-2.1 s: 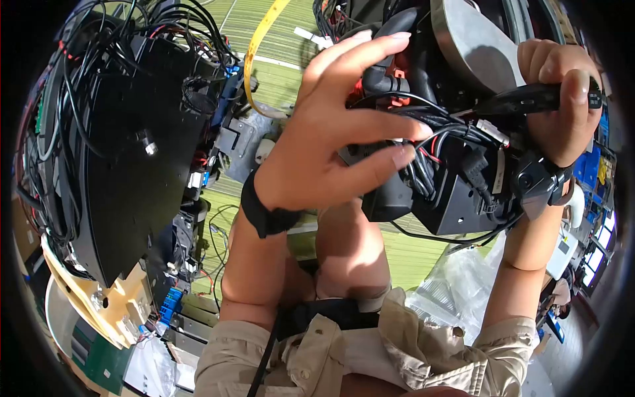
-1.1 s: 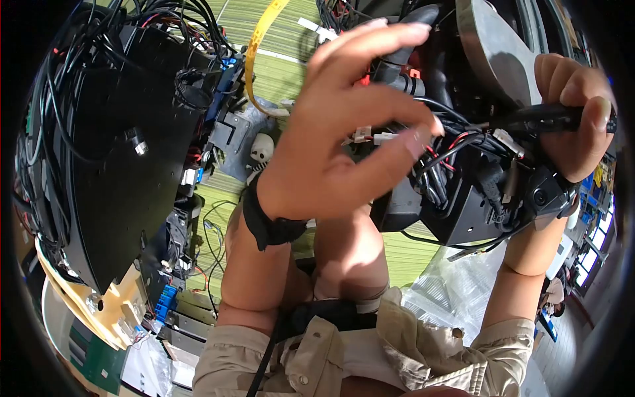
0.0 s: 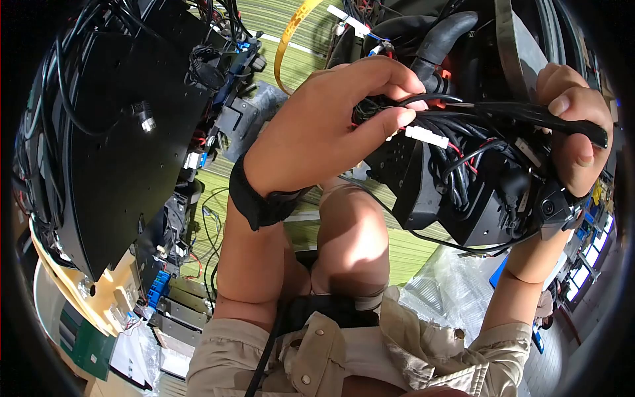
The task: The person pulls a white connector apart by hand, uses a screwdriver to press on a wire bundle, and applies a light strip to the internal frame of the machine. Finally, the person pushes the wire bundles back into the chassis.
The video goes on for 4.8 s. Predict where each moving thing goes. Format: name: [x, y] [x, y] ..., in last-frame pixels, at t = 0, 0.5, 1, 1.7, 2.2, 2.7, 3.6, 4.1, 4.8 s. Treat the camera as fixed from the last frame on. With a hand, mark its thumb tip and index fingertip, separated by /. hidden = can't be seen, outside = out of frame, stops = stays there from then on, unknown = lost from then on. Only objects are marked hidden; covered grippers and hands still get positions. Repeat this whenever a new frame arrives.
black screwdriver: [531, 114] [535, 131] [536, 139] [536, 141] [537, 137] [531, 134] [547, 139] [538, 137] [536, 136]
white connector with red and black wires: [427, 137] [428, 133] [434, 131] [437, 132] [440, 126] [443, 128] [447, 119] stops
looped black cable: [437, 96] [444, 92] [451, 86] [446, 88] [443, 80] [453, 79] [454, 83] [453, 79] [451, 78]
left hand: [408, 117]/[408, 89] [406, 108]/[411, 83] [412, 99]/[424, 59] [412, 110]/[422, 42] [414, 121]/[426, 55] [426, 113]/[437, 98] [417, 110]/[449, 64] [419, 109]/[455, 65] [409, 104]/[434, 51]
right hand: [572, 174]/[553, 101] [546, 158]/[555, 112] [580, 193]/[559, 122] [585, 215]/[551, 115] [592, 218]/[556, 115] [594, 210]/[558, 115] [606, 169]/[566, 113] [572, 173]/[547, 115] [566, 168]/[546, 114]

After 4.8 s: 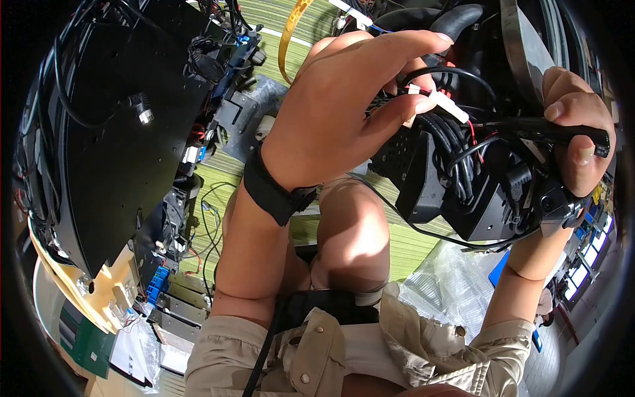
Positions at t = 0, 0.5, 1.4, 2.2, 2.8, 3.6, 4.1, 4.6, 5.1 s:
black screwdriver: [541, 129] [542, 126] [542, 122] [540, 123] [544, 125] [546, 127] [546, 126] [545, 128] [553, 136]
left hand: [412, 95]/[438, 41] [402, 93]/[431, 43] [397, 92]/[428, 45] [397, 94]/[427, 43] [414, 100]/[425, 36] [416, 101]/[427, 33] [415, 101]/[424, 34] [411, 100]/[421, 33] [399, 96]/[410, 42]
right hand: [571, 162]/[551, 108] [579, 160]/[555, 107] [598, 171]/[567, 112] [589, 152]/[571, 113] [585, 147]/[570, 109] [580, 155]/[568, 110] [584, 149]/[571, 108] [587, 154]/[575, 113] [611, 151]/[581, 122]

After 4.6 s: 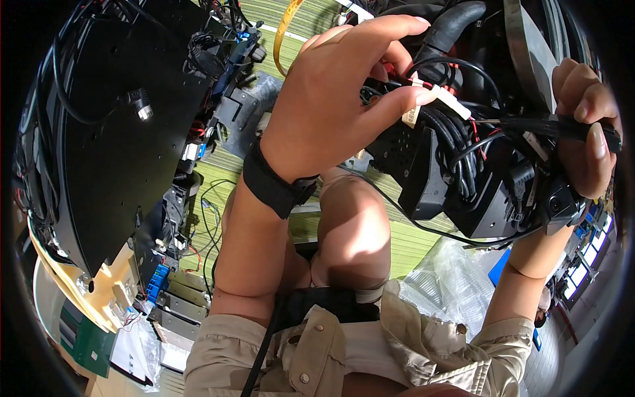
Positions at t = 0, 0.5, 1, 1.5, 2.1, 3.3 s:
black screwdriver: [548, 126] [556, 135] [558, 148] [559, 152] [558, 150] [551, 157]
white connector with red and black wires: [451, 102] [450, 103] [452, 105] [451, 105] [449, 102] [468, 99]
looped black cable: [456, 61] [456, 61] [456, 61] [456, 61] [463, 68] [481, 65]
left hand: [415, 96]/[426, 29] [403, 92]/[415, 38] [399, 94]/[410, 50] [399, 96]/[409, 49] [415, 99]/[428, 51] [394, 101]/[436, 54]
right hand: [589, 152]/[578, 113] [613, 150]/[584, 121] [614, 149]/[589, 131] [616, 163]/[587, 138] [594, 171]/[573, 127] [559, 190]/[560, 140]

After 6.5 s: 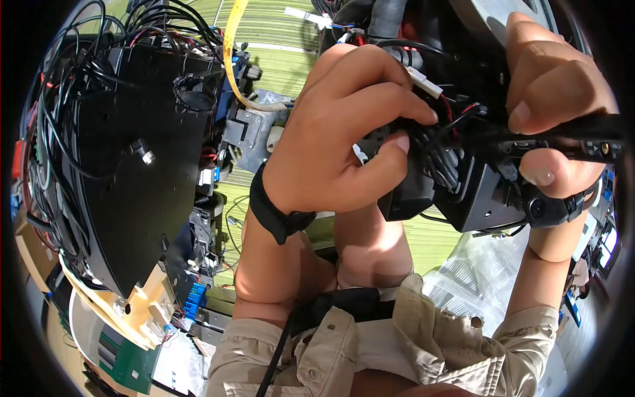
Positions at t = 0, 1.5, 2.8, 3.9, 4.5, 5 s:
black screwdriver: [546, 141] hidden [539, 137] [528, 162] [515, 166] [512, 169]
white connector with red and black wires: [425, 83] [421, 86] [420, 87] [413, 93] stops
left hand: [383, 144]/[417, 113] [380, 138]/[410, 115] [377, 141]/[415, 117] [376, 140]/[399, 120] [359, 141]/[391, 124] [353, 138]/[386, 119]

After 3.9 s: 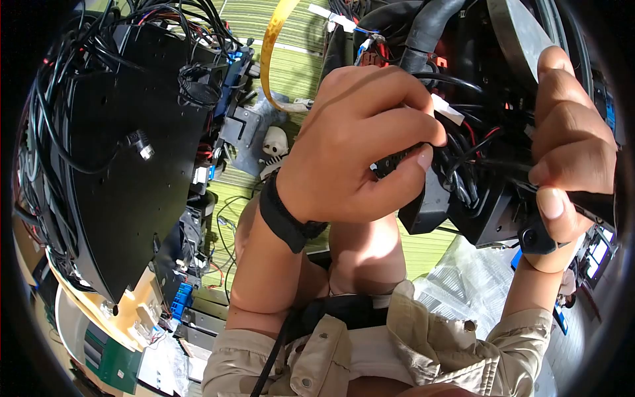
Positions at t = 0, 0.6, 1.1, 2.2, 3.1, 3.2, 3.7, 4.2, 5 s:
black screwdriver: [548, 187] [540, 191] [537, 194] [538, 194] [528, 166] [528, 167] [529, 168] [524, 167] [520, 168]
left hand: [405, 153]/[430, 136] [390, 153]/[424, 139] [383, 149]/[420, 134] [370, 133]/[412, 120] [379, 144]/[421, 123] [377, 140]/[420, 115] [367, 136]/[403, 117] [372, 139]/[409, 112] [359, 135]/[390, 107]
right hand: [537, 205]/[547, 170] [512, 216]/[536, 178] [511, 215]/[529, 178] [542, 235]/[554, 172] [530, 210]/[536, 146] [528, 218]/[534, 146] [542, 258]/[537, 147] [514, 230]/[526, 144] [513, 205]/[527, 146]

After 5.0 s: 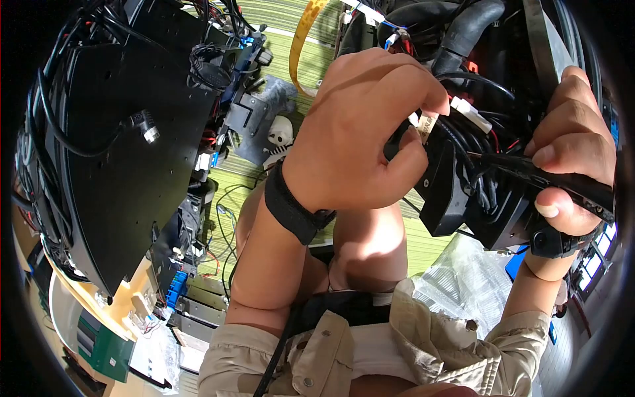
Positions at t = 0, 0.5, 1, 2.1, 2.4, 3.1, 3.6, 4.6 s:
black screwdriver: [544, 178] [544, 173] [544, 182] [564, 183] [600, 105] hidden hidden hidden
white connector with red and black wires: [471, 114] [473, 113] [473, 112] [473, 114] [474, 115] [473, 127] stops
left hand: [395, 130]/[431, 106] [412, 131]/[437, 101] [422, 130]/[437, 102] [426, 127]/[434, 105] [423, 126]/[431, 106] outside outside outside
right hand: [536, 211]/[550, 158] [535, 215]/[549, 141] [563, 231]/[570, 170] unknown

